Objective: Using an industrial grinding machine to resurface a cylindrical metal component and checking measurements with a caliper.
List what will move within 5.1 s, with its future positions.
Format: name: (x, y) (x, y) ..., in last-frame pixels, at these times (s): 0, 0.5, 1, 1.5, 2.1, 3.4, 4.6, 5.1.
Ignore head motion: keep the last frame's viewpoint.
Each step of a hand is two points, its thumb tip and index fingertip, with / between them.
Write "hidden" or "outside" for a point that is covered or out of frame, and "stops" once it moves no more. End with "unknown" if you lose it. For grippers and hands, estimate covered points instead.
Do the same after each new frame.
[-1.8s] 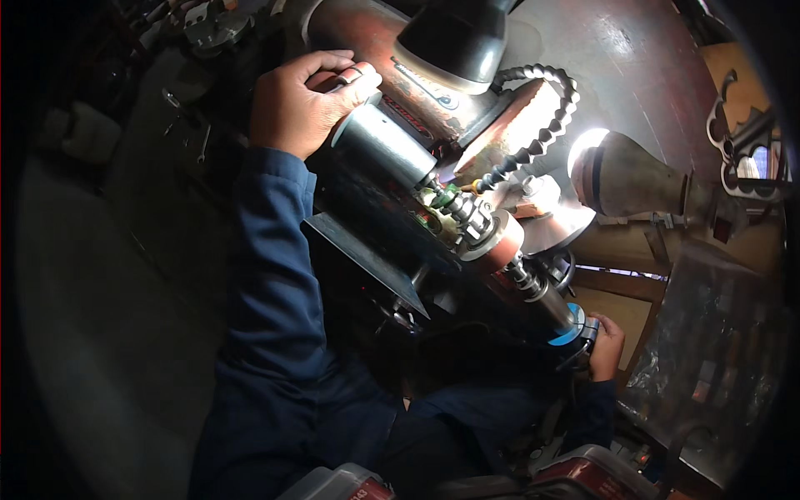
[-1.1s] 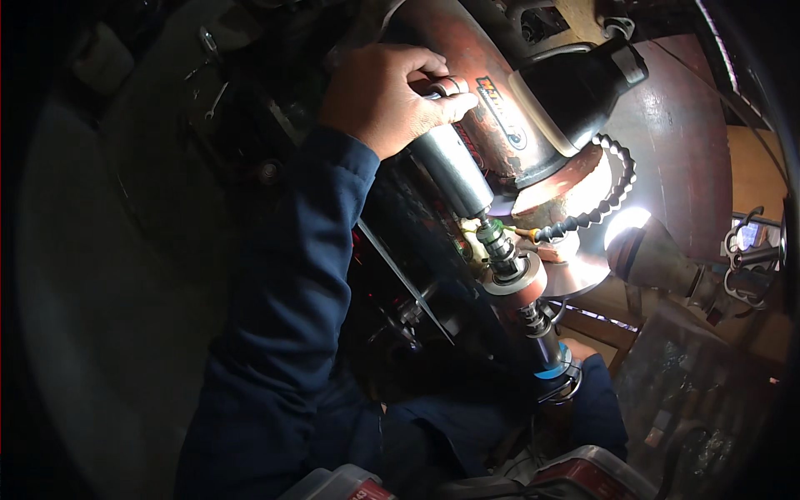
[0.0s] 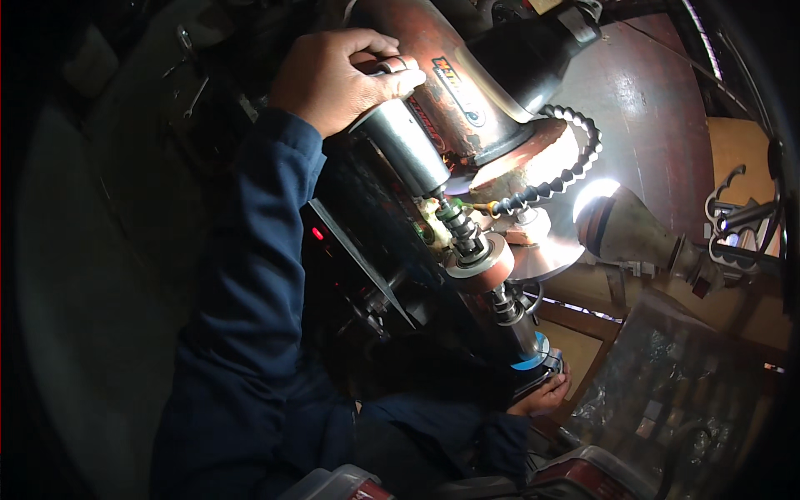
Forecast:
metal camshaft with red pulley: (484, 262) (459, 252) (443, 242) (441, 240) (430, 234) (428, 241) (441, 245) (444, 249)
left hand: (396, 79)/(393, 52) (387, 72)/(384, 48) (374, 58)/(369, 43) (358, 52)/(351, 33) (356, 49)/(346, 36) (365, 58)/(359, 42) (382, 63)/(371, 52) (391, 71)/(383, 53)
right hand: (565, 374)/(564, 364) (550, 390)/(558, 378) (527, 377)/(541, 397) (523, 374)/(541, 383) (560, 352)/(557, 345) (558, 356)/(556, 348) (556, 369)/(559, 357) (562, 360)/(561, 349)

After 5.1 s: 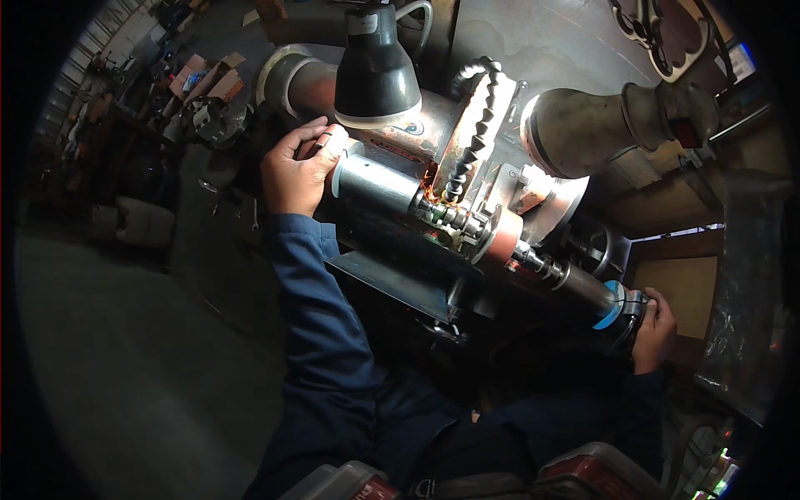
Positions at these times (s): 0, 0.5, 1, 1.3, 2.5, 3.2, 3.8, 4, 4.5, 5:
chrome spindle handwheel: (641, 315) (643, 318) (642, 314) (644, 311) (647, 323) (645, 321) (657, 323) (651, 321) (650, 321) (651, 328)
metal camshaft with red pulley: (499, 240) (504, 238) (518, 235) (529, 234) (560, 236) (549, 238) (578, 236) (567, 237) (559, 239) (566, 250)
left hand: (339, 138)/(327, 129) (337, 141)/(328, 127) (343, 141)/(331, 125) (347, 137)/(331, 123) (334, 141)/(323, 131) (350, 133)/(334, 126) (360, 122)/(343, 120) (340, 142)/(331, 130) (345, 130)/(331, 128) (348, 132)/(332, 127)
right hand: (658, 300)/(654, 288) (657, 310)/(657, 296) (659, 303)/(655, 292) (653, 289)/(643, 286) (637, 291)/(631, 296) (664, 316)/(670, 299) (652, 288)/(645, 293) (648, 289)/(643, 289) (665, 297)/(660, 293) (645, 295)/(639, 299)

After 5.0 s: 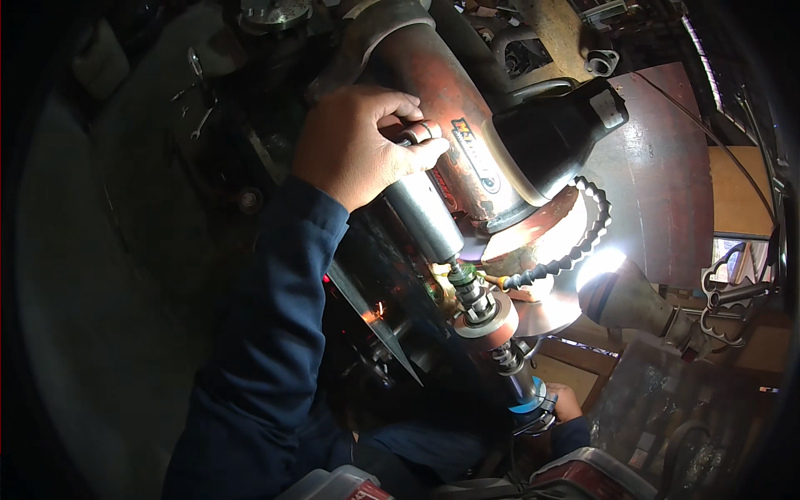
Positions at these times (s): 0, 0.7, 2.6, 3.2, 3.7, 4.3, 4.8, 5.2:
metal camshaft with red pulley: (488, 324) (484, 315) (480, 313) (488, 317) (484, 315) (482, 314) (448, 301) (484, 319)
left hand: (435, 138)/(416, 116) (404, 135)/(403, 103) (376, 94)/(373, 82) (366, 92)/(367, 79) (366, 91)/(368, 80) (367, 93)/(367, 80) (369, 101)/(368, 89) (389, 114)/(382, 96)
right hand: (542, 388)/(534, 389) (557, 399)/(554, 391) (550, 403)/(548, 393) (546, 419)/(552, 403) (542, 422)/(548, 406) (549, 406)/(550, 392) (540, 383)/(530, 378) (549, 410)/(550, 397)

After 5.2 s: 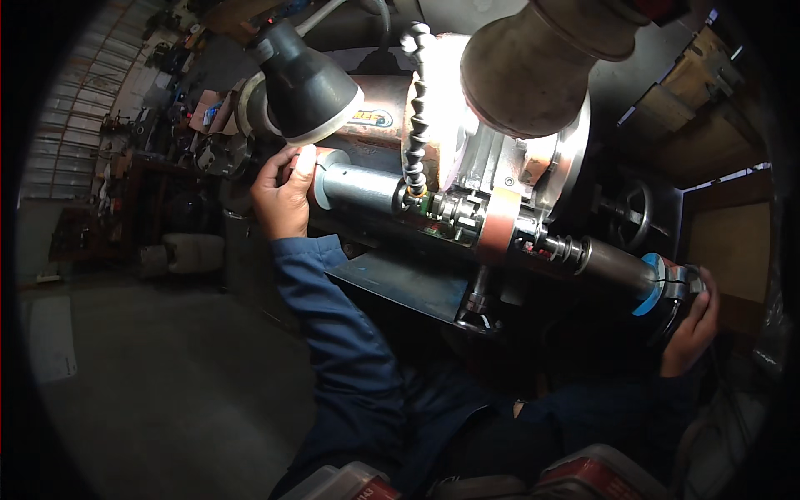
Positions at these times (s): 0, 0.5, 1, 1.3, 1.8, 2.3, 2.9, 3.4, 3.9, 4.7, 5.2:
metal camshaft with red pulley: (499, 226) (513, 220) (535, 217) (523, 220) (520, 221) (519, 223) (486, 228) (488, 225) (488, 225) (489, 227) (486, 217)
left hand: (307, 154)/(300, 148) (316, 152)/(307, 146) (324, 152)/(311, 140) (319, 148)/(311, 140) (316, 150)/(306, 143) (315, 149)/(308, 146) (292, 160)/(282, 154) (493, 326)/(476, 304) (498, 315)/(469, 269) (457, 304)/(455, 292) (446, 306)/(444, 296)
right hand: (705, 290)/(703, 269) (692, 255)/(681, 258) (686, 271)/(685, 279) (685, 256)/(679, 262) (676, 258)/(680, 268) (674, 265)/(684, 280) (699, 267)/(695, 254) (728, 196)/(717, 175) (650, 216)/(640, 226) (706, 299)/(714, 270) (681, 321)/(713, 304)

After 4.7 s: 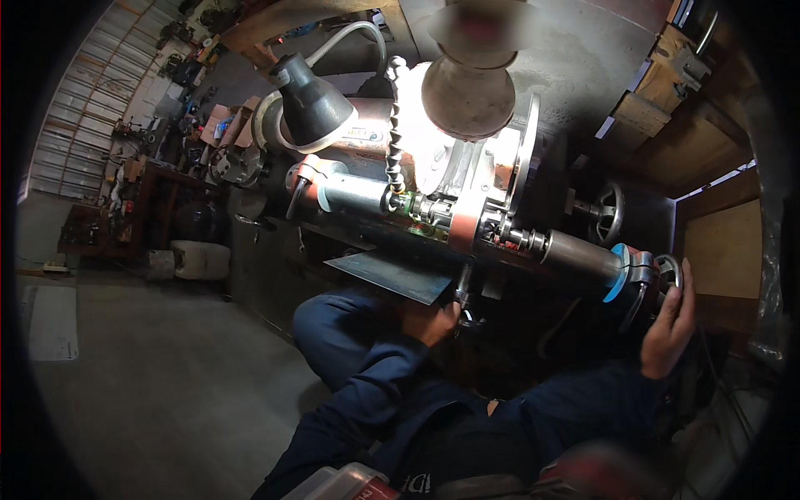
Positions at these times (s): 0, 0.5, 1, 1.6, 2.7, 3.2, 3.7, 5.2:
metal camshaft with red pulley: (466, 221) (464, 214) (466, 218) (465, 219) (477, 218) (498, 217) (475, 218) (509, 215)
left hand: (448, 303)/(447, 292) (438, 306)/(437, 297) (420, 311)/(424, 302) (422, 283)/(444, 281) (303, 173)/(301, 163) (327, 160)/(320, 148) stops
right hand: (684, 288)/(692, 260) (659, 310)/(694, 294) (668, 306)/(691, 287) (674, 296)/(687, 277) (675, 247)/(673, 243) (667, 221)/(670, 239) (667, 305)/(694, 291) (690, 247)/(680, 247)

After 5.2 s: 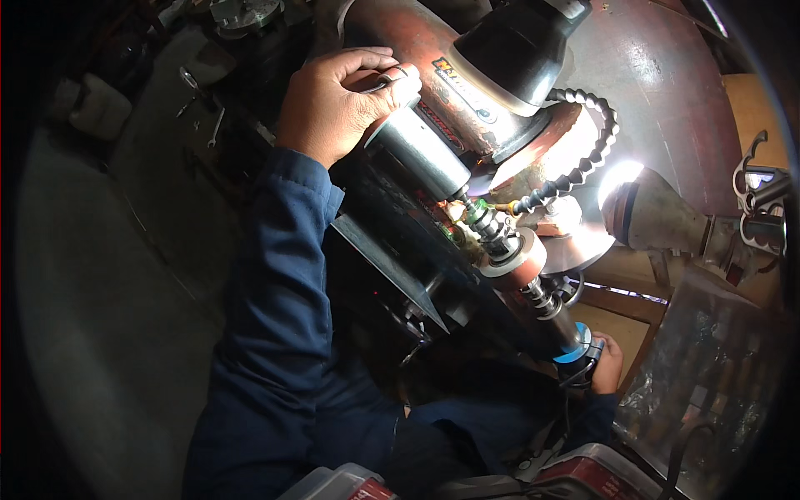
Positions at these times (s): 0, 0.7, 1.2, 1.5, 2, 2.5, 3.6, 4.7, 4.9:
metal camshaft with red pulley: (515, 259) (516, 254) (524, 264) (529, 268) (536, 268) (509, 252) (456, 239) (438, 234) (434, 235)
left hand: (402, 87)/(393, 61) (398, 84)/(391, 63) (404, 83)/(397, 67) (406, 89)/(395, 66) (412, 90)/(393, 65) (405, 79)/(391, 58) (366, 68)/(360, 57) (354, 62)/(351, 54) (356, 65)/(355, 53)
right hand: (604, 339)/(595, 335) (599, 353)/(603, 347) (610, 352)/(607, 342) (598, 336)/(590, 334) (587, 338)/(582, 337) (605, 370)/(606, 354) (603, 353)/(602, 342) (595, 339)/(591, 331) (589, 331)/(582, 329)

